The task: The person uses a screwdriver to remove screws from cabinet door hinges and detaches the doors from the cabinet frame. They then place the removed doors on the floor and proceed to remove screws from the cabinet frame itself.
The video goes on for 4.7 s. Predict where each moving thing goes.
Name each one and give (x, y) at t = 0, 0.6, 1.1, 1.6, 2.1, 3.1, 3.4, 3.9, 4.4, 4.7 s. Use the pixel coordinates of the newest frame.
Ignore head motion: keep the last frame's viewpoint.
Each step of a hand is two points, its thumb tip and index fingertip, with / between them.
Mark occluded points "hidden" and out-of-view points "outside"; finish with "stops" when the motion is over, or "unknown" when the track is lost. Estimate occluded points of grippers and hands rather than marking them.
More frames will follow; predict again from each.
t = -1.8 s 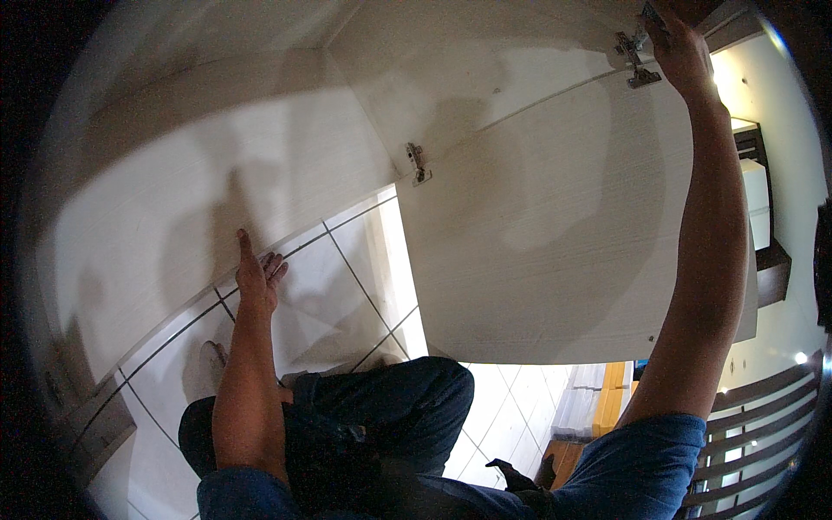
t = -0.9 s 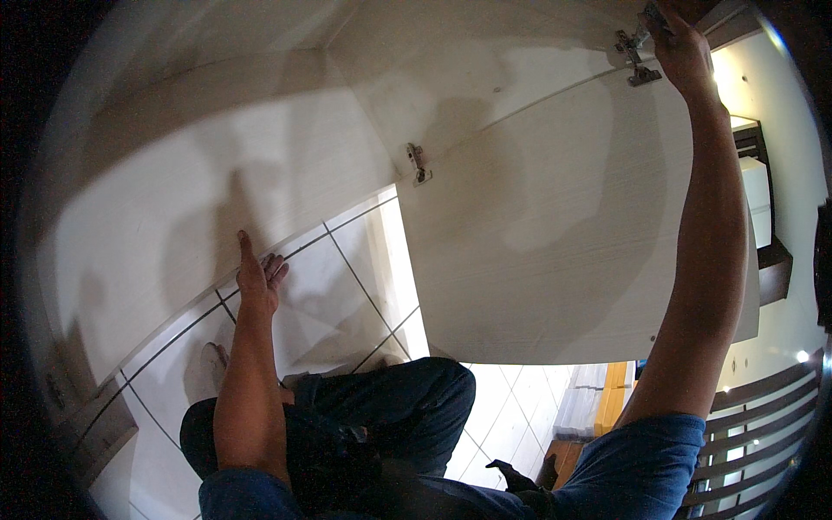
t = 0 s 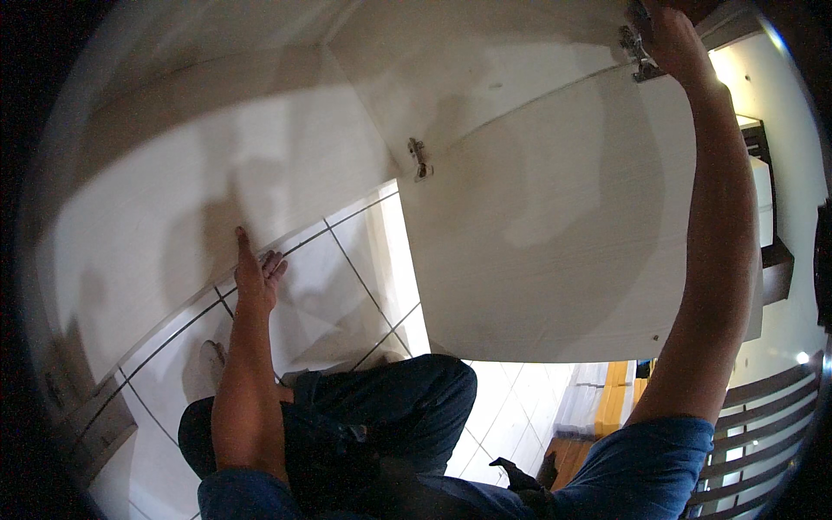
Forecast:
right hand: (641, 22)/outside (643, 11)/outside (652, 20)/(652, 2) (635, 18)/outside (652, 11)/outside (657, 4)/outside (641, 11)/outside (639, 20)/outside (670, 35)/(674, 28) (644, 6)/outside

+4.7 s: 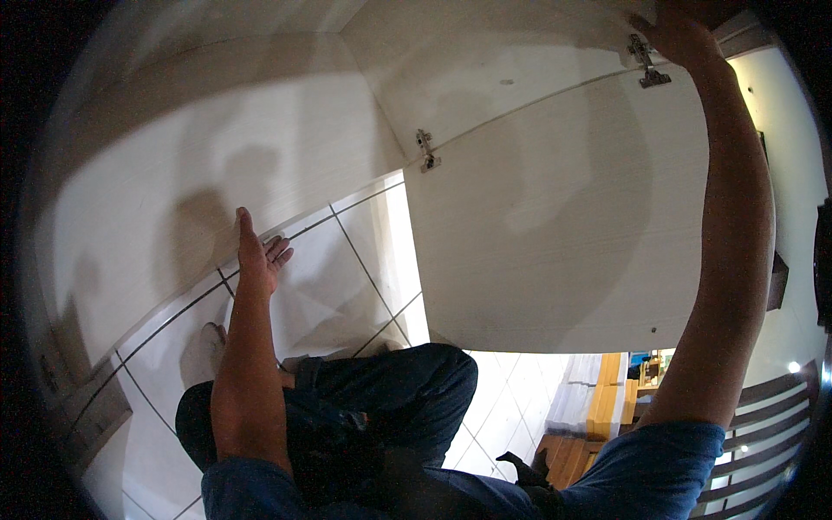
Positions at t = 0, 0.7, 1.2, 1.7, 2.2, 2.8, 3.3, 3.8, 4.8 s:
cream cabinet door with silver handle: (560, 217) (560, 217) (560, 217) (560, 217) (560, 217) (560, 217) (496, 99) (455, 46) (449, 40)
gray screwdriver: hidden hidden hidden hidden (718, 143) (590, 328) (466, 313) (377, 297) (462, 378)
left hand: (239, 210)/(249, 226) (237, 210)/(248, 225) (239, 208)/(250, 227) (231, 209)/(245, 228) (257, 199)/(264, 218) (383, 314)/(350, 268) (378, 304)/(361, 281) (258, 212)/(247, 189) (196, 297)/(155, 278)
right hand: (651, 12)/(660, 2) (654, 37)/(662, 30) (639, 30)/(653, 27) (640, 51)/(646, 36) (722, 172)/(736, 152) (589, 335)/(571, 317) (463, 344)/(443, 314) (378, 320)/(368, 304) (465, 383)/(473, 381)

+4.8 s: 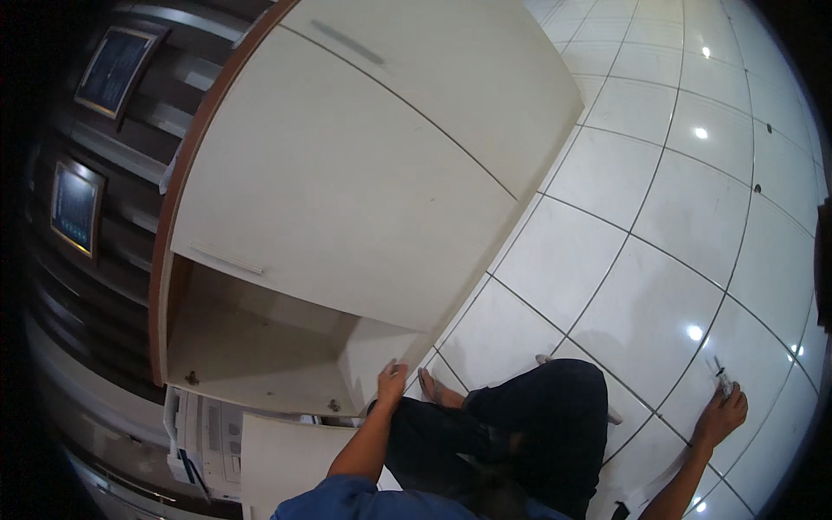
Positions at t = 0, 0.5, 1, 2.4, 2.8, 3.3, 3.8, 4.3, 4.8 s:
cream cabinet door with silver handle: (358, 201) (358, 201) (358, 201) (358, 201) (350, 205) (350, 209) (367, 191) (377, 170) (443, 130)
gray screwdriver: (723, 380) (723, 384) (725, 375) (722, 384) (717, 389) (722, 384) (730, 380) (722, 286) (618, 288)
left hand: (405, 362)/(393, 360) (396, 339)/(386, 347) (336, 341)/(337, 351) (199, 245)/(181, 249) (208, 247)/(195, 250) (207, 255)/(207, 250) (261, 264)/(275, 258) (284, 279)/(281, 263) (346, 332)/(297, 290)
right hand: (727, 388)/(740, 381) (719, 383)/(738, 387) (724, 379)/(744, 379) (717, 392)/(741, 395) (715, 393)/(734, 393) (721, 399)/(735, 390) (728, 394)/(741, 387) (713, 316)/(729, 300) (664, 369)/(750, 295)

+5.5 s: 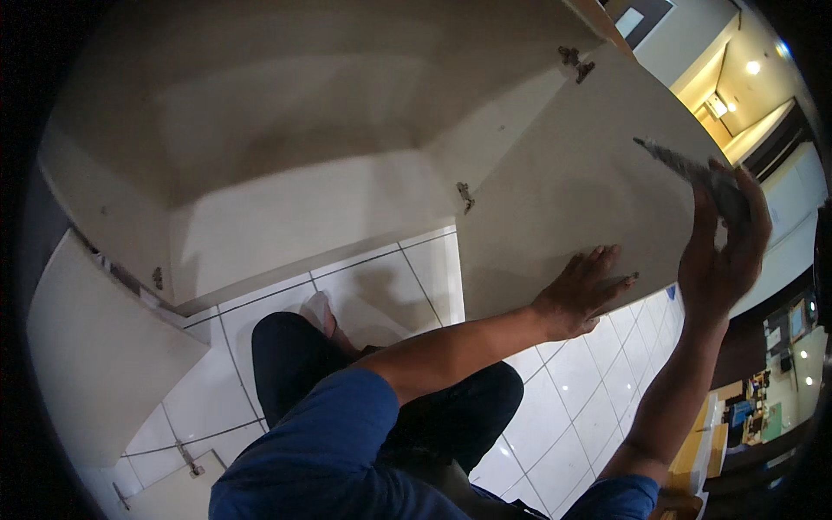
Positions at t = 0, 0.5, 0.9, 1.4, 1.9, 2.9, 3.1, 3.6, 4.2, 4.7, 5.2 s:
cream cabinet door with silver handle: (572, 208) (582, 236) (592, 243) (596, 245) (594, 243) (598, 246) (594, 245) stops
gray screwdriver: (699, 178) (576, 28) (553, 27) (552, 27) (548, 30) (541, 42) (544, 41) (546, 31) (555, 29) hidden hidden
left hand: (598, 313)/(634, 277) (551, 343)/(568, 292) (507, 364)/(509, 312) (505, 377)/(512, 331) (509, 370)/(513, 323) (508, 357)/(506, 313) (504, 349)/(499, 306) unknown
right hand: (708, 190)/(739, 165) (573, 34)/(565, 10) (559, 27)/(542, 9) (552, 26)/(538, 8) (549, 28)/(534, 11) (545, 38)/(522, 22) (542, 38)/(528, 27) (548, 33)/(552, 22) (551, 38)/(555, 24) (575, 30)/(566, 26) (566, 39)/(562, 31)

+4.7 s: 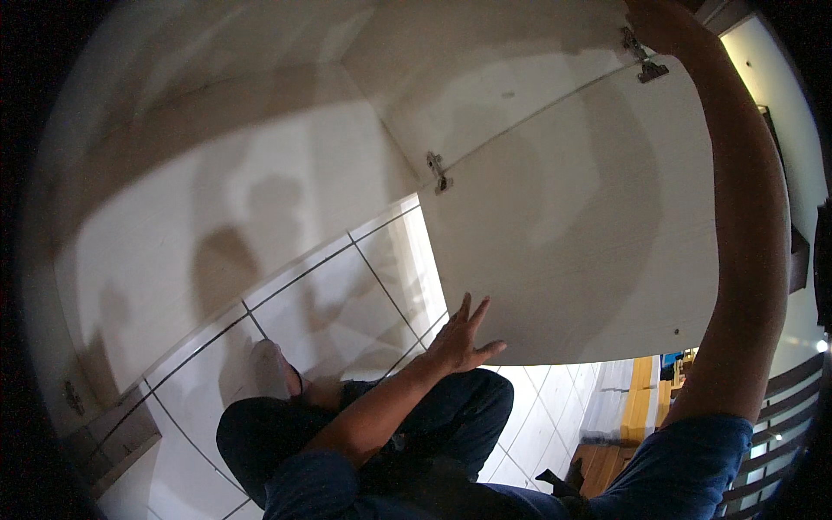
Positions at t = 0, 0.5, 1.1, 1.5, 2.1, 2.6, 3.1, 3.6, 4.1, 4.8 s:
right hand: (651, 12)/(639, 0) (642, 17)/(635, 4) (621, 29)/(635, 15) (662, 54)/(659, 37) (635, 44)/(641, 40) (649, 33)/(639, 14) (641, 35)/(622, 12) (660, 28)/(666, 22) (644, 9)/(659, 11) (643, 18)/(654, 16)

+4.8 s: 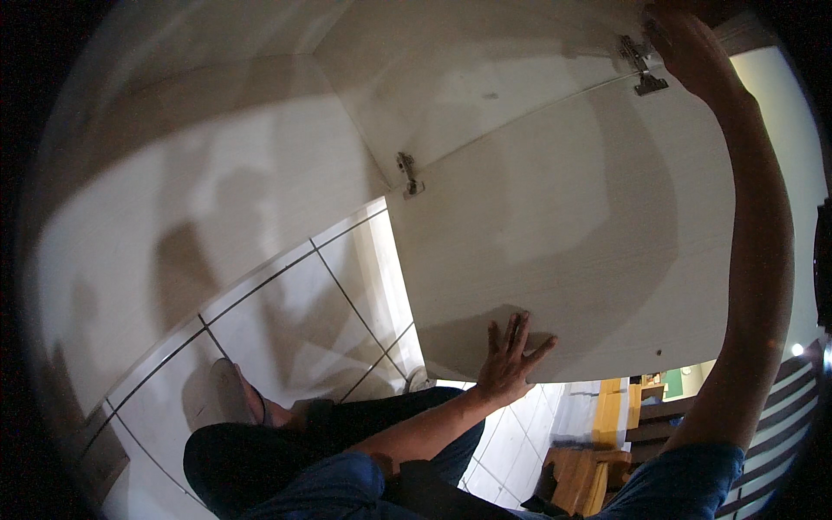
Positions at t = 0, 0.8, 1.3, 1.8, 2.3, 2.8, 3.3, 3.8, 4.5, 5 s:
cream cabinet door with silver handle: (554, 237) (557, 238) (558, 240) (557, 239) (626, 226) (451, 88) (399, 29) (430, 17) (453, 44) (443, 52)
gray screwdriver: (651, 35) (656, 46) (661, 31) (709, 145) (675, 448) (575, 448) (514, 411) (476, 411) (459, 400) hidden
left hand: (532, 374)/(556, 338) (543, 388)/(556, 336) (543, 391)/(557, 339) (538, 388)/(553, 337) (495, 382)/(516, 351) (325, 321)/(303, 295) (224, 178)/(192, 157) unknown
right hand: (652, 33)/(662, 32) (648, 34)/(650, 18) (650, 31)/(655, 17) (640, 24)/(655, 20) (658, 467)/(687, 434) (582, 444)/(584, 431) (527, 404)/(522, 400) (492, 398)/(478, 395) (462, 391)/(465, 389) (455, 397)/(456, 397)

